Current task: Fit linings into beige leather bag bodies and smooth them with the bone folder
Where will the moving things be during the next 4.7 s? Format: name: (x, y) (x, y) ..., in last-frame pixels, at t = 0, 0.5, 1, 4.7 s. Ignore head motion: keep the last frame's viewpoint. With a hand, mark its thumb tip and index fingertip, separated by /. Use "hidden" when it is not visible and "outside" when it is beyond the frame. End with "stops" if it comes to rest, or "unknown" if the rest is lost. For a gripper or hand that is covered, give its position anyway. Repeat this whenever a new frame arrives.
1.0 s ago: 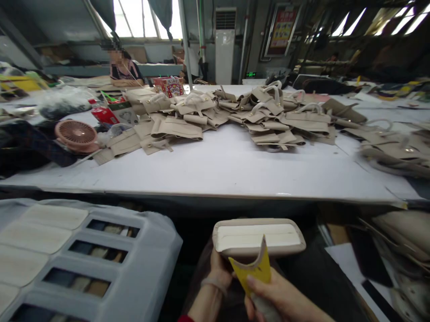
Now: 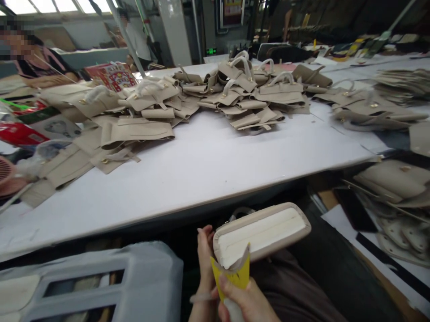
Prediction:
yellow bone folder: (232, 286) (239, 292) (243, 282) (273, 152)
beige leather bag body: (262, 235) (268, 237) (273, 234) (266, 230)
left hand: (197, 224)/(210, 218) (221, 221)/(234, 227) (232, 215)/(231, 233) (228, 244)/(223, 260)
right hand: (223, 272)/(212, 298) (225, 276)/(217, 304) (227, 264)/(223, 294) (303, 208)/(311, 222)

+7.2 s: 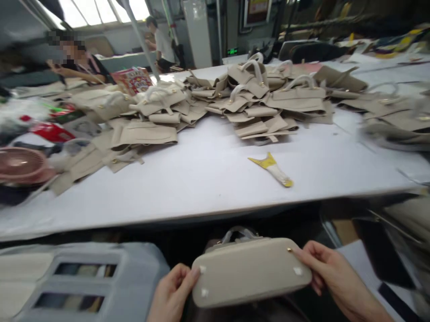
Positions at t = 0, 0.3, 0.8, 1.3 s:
beige leather bag body: (250, 261) (249, 263) (248, 264) (244, 269)
beige studded base panel: (251, 272) (252, 272) (250, 274) (244, 278)
right hand: (292, 247)/(304, 266) (293, 251)/(303, 269) (290, 249)/(303, 266) (295, 249)/(289, 235)

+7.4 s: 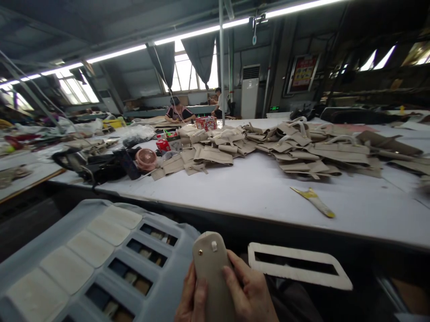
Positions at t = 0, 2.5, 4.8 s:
beige leather bag body: (214, 282) outside hidden
beige studded base panel: (214, 277) outside hidden
right hand: (223, 268)/(217, 252) (221, 316)/outside (322, 182)/(319, 184)

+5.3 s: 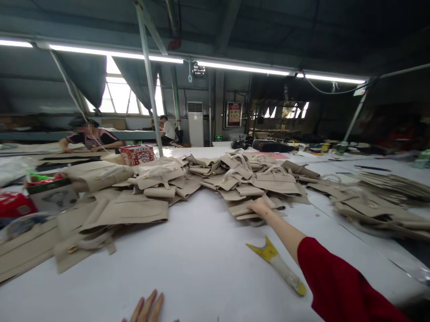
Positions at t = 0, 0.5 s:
beige leather bag body: (254, 209) (240, 213)
right hand: (250, 204)/(255, 204) (226, 201)/(232, 205)

